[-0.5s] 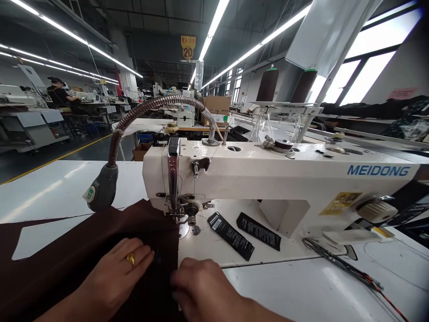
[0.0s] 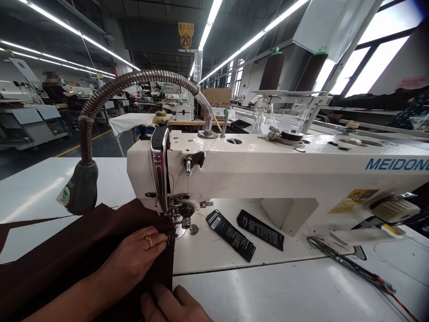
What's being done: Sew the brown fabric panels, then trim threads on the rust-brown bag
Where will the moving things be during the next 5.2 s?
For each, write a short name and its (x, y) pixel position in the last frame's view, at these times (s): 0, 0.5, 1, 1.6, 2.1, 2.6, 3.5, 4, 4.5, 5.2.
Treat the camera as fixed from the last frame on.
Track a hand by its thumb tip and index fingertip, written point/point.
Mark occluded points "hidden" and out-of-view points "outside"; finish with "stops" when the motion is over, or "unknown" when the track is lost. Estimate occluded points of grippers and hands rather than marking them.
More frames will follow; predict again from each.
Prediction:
brown fabric panels: (97, 250) (99, 250) (85, 260) (88, 263) (88, 264) (82, 269) (95, 252) (104, 245) (104, 246) (101, 247)
black printed care label: (166, 240) (166, 247) hidden hidden hidden (148, 248) (163, 243) hidden hidden hidden
left hand: (159, 246)/(170, 247) (150, 253)/(167, 247) (136, 288)/(151, 271) (143, 245)/(144, 241) (138, 244)/(143, 237) (137, 285)/(160, 272) (154, 259)/(165, 255) (158, 249)/(169, 248) stops

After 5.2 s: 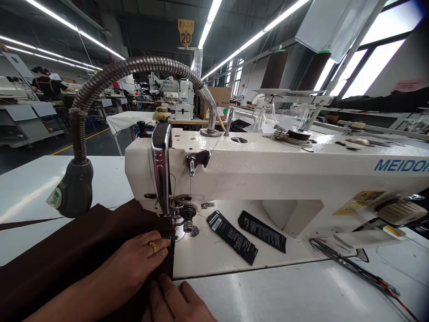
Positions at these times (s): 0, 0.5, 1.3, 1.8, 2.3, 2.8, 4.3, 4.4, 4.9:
brown fabric panels: (97, 250) (98, 251) (71, 261) (102, 262) (94, 278) (108, 272) (84, 269) stops
black printed care label: hidden hidden (159, 246) (151, 247) (150, 251) hidden hidden hidden hidden
left hand: (157, 255)/(170, 254) (156, 256)/(169, 255) (149, 245)/(158, 240) (128, 207)/(122, 208) (129, 203)/(125, 201) (117, 209)/(114, 215) (130, 285)/(149, 282) (130, 286)/(155, 279) (138, 290)/(167, 268)
right hand: (140, 317)/(147, 284) (145, 313)/(151, 301) (162, 296)/(167, 255) (155, 307)/(167, 257) (155, 314)/(167, 262) (154, 316)/(170, 266) (157, 300)/(165, 258) (158, 299)/(165, 257) (153, 307)/(164, 256)

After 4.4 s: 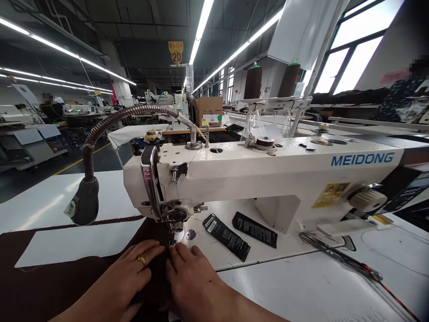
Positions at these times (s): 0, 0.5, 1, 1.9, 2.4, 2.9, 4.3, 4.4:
brown fabric panels: (94, 273) (93, 271) (98, 270) (101, 268) (100, 273) (95, 266) (93, 277) (94, 277)
left hand: (134, 288)/(156, 281) (142, 292)/(167, 270) (140, 287)/(162, 262) (137, 292)/(167, 272) (135, 298)/(167, 274) (137, 289)/(168, 270) outside outside
right hand: (160, 299)/(164, 260) (155, 305)/(164, 260) (164, 291)/(163, 279) (160, 295)/(165, 270) (152, 316)/(157, 295) unknown

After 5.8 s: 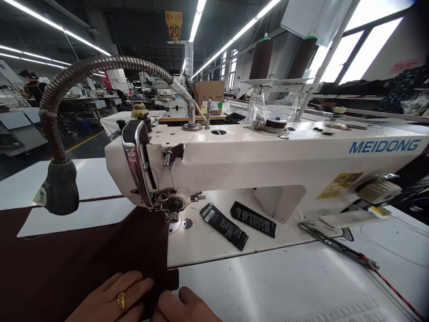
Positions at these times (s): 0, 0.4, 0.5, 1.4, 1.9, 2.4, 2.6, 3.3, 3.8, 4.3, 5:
brown fabric panels: hidden hidden hidden (61, 237) (50, 239) (43, 241) (42, 240) (60, 270) (86, 248) (97, 257) (114, 234)

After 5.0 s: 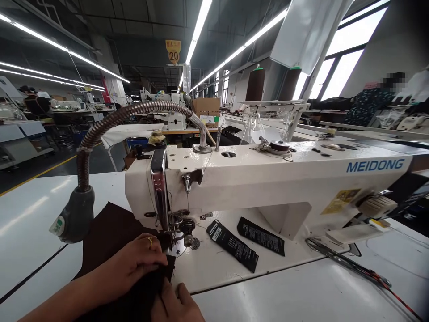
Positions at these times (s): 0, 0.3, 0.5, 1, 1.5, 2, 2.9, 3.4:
brown fabric panels: (117, 259) (117, 260) (117, 258) (118, 258) (117, 259) (117, 260) (114, 268) (113, 268)
left hand: (159, 259)/(167, 268) (163, 257)/(170, 266) (165, 254)/(159, 264) (160, 255)/(169, 264) (158, 251)/(173, 258) (160, 251)/(172, 257) (158, 268)/(172, 256) (163, 259)/(174, 255)
right hand: (148, 315)/(147, 294) (147, 311)/(146, 289) (149, 318)/(149, 295) outside/(147, 300) (146, 316)/(148, 295) (149, 314)/(149, 298) (174, 279)/(166, 264) (178, 285)/(169, 260)

